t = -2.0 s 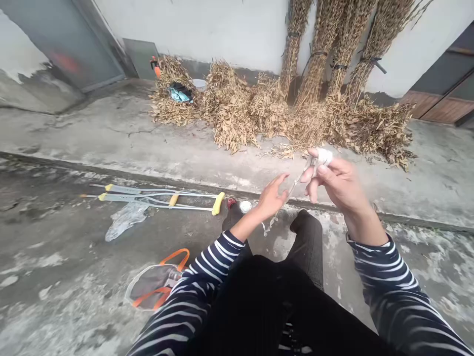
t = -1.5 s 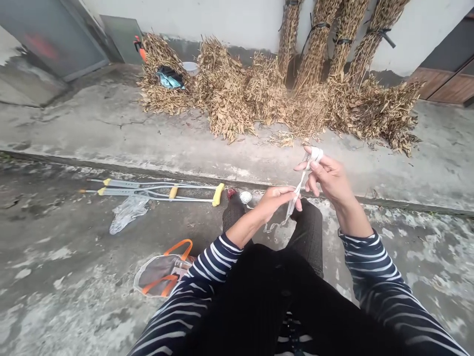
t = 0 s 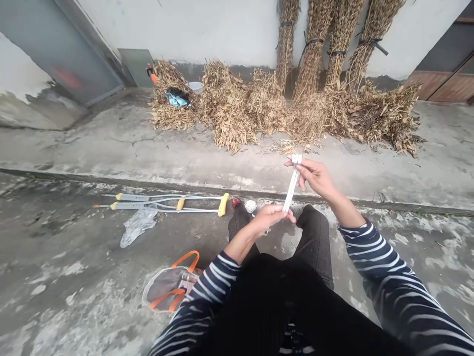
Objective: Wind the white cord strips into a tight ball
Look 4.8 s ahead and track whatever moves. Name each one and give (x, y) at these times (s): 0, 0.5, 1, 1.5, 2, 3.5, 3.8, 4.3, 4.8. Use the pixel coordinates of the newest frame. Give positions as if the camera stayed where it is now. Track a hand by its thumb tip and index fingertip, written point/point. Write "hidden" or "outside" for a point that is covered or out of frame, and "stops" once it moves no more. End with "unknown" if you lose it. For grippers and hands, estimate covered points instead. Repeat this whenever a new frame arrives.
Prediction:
white cord ball: (297, 160) (295, 181) (289, 209) (297, 200) (302, 180) (306, 185) (316, 181) (318, 178) (304, 175)
left hand: (293, 213)/(293, 217) (274, 200)/(281, 196) (276, 146)/(280, 155) (287, 192)/(291, 185) (294, 215)/(293, 218) unknown
right hand: (295, 169)/(286, 161) (291, 202)/(285, 179) (293, 237)/(279, 220) (303, 225)/(286, 212) (305, 205)/(290, 187) (316, 208)/(301, 190) (328, 191)/(311, 186) (328, 191)/(314, 191) (310, 189)/(300, 192)

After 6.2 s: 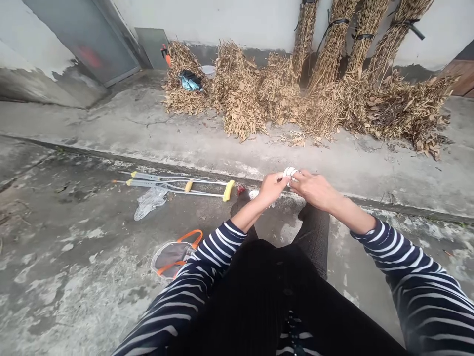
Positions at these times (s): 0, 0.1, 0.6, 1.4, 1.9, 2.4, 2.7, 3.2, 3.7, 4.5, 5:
white cord ball: (290, 173) (290, 173) (285, 175) (292, 190) (294, 194) (306, 180) (303, 168) (314, 146) (327, 143) (293, 188) (308, 171)
left hand: (291, 176)/(288, 184) (292, 175)/(290, 181) (286, 174)/(286, 176) (286, 190)/(290, 197) (293, 193)/(293, 194) (293, 193)/(293, 191) (286, 184)/(284, 185) (294, 165)/(297, 154) (318, 167)/(319, 172) (288, 144)/(290, 150) (283, 175)/(283, 177)
right hand: (290, 189)/(291, 184) (290, 189)/(290, 183) (299, 186)/(291, 182) (286, 186)/(291, 190) (293, 194)/(294, 195) (308, 183)/(305, 185) (307, 171)/(307, 171) (315, 151)/(316, 154) (334, 148)/(335, 150) (296, 191)/(299, 187) (309, 179)/(309, 169)

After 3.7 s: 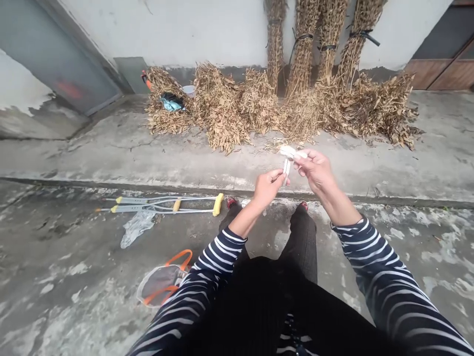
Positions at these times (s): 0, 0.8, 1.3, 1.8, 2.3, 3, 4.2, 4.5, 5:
white cord ball: (290, 152) (265, 198) (280, 179) (271, 169) (263, 179) (257, 177) (261, 192) (258, 207) (276, 187)
left hand: (287, 175)/(289, 179) (252, 157)/(256, 162) (261, 184)/(261, 187) (275, 188)/(277, 191) (270, 227)/(273, 230) (260, 182)/(256, 168) (246, 178)/(252, 184) (248, 159)/(252, 159) (255, 189)/(258, 185)
right hand: (292, 157)/(297, 158) (268, 200)/(272, 196) (275, 188)/(277, 178) (269, 175)/(274, 168) (262, 182)/(266, 178) (257, 182)/(264, 175) (265, 193)/(266, 193) (260, 211)/(262, 203) (272, 193)/(274, 185)

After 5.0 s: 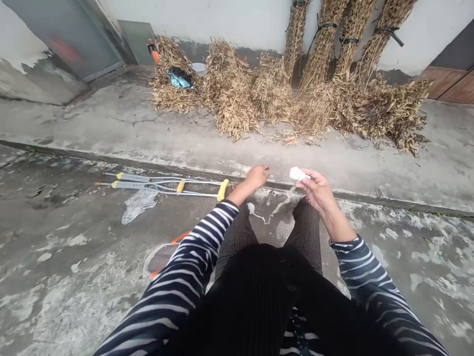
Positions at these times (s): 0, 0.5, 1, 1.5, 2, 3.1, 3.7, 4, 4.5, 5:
white cord ball: (298, 174) (296, 170) (301, 166) (299, 161) (343, 151) (324, 164) (330, 159) (333, 161) (320, 162) (312, 172)
left hand: (272, 175)/(275, 172) (296, 183)/(297, 184) (287, 190)/(287, 182) (290, 183)/(290, 183) (265, 208)/(263, 216) (288, 191)/(285, 200) (290, 198)/(292, 201) (288, 192)/(288, 197) (296, 186)/(294, 189) (289, 193)/(289, 201)
right hand: (301, 178)/(300, 172) (298, 176)/(299, 168) (303, 169)/(306, 165) (301, 167)/(304, 162) (340, 157)/(344, 151) (325, 169)/(327, 164) (325, 165)/(328, 159) (328, 168)/(331, 159) (321, 167)/(322, 161) (312, 178)/(315, 170)

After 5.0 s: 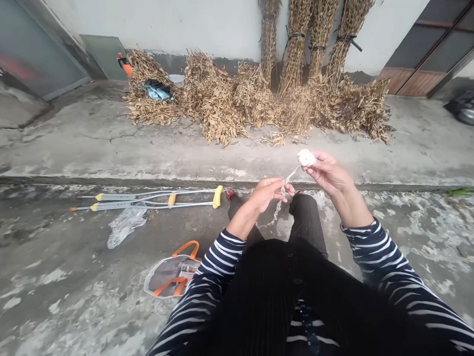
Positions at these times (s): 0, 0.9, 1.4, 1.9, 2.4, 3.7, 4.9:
white cord ball: (306, 158) (304, 155) (294, 150) (297, 141) (287, 143) (292, 151) (279, 183)
left hand: (288, 181)/(289, 189) (269, 202)/(269, 201) (287, 165)/(289, 158) (272, 157)/(274, 153) (282, 167)/(278, 162) (293, 175)/(294, 178) (271, 161)/(267, 159)
right hand: (307, 163)/(307, 157) (306, 150)/(306, 146) (296, 150)/(298, 147) (297, 145)/(300, 140) (288, 146)/(291, 141) (293, 151)/(293, 150) (285, 180)/(281, 177)

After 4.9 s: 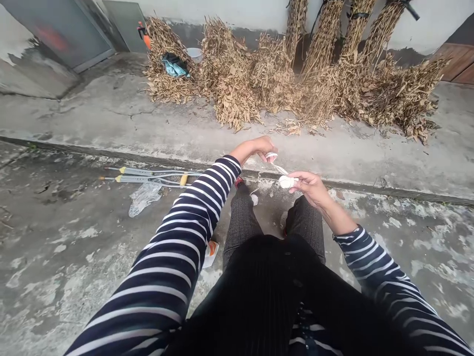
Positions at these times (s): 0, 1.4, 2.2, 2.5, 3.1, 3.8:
white cord ball: (287, 182) (307, 170) (308, 160) (307, 160) (306, 152) (297, 164)
left hand: (281, 155)/(277, 154) (293, 182)/(296, 181) (300, 193)/(303, 188) (300, 188)/(306, 189) (282, 170)/(287, 167) (296, 175)/(294, 180)
right hand: (292, 183)/(289, 177) (309, 172)/(309, 166) (312, 164)/(312, 158) (308, 160)/(309, 158) (309, 152)/(311, 151) (305, 164)/(300, 166)

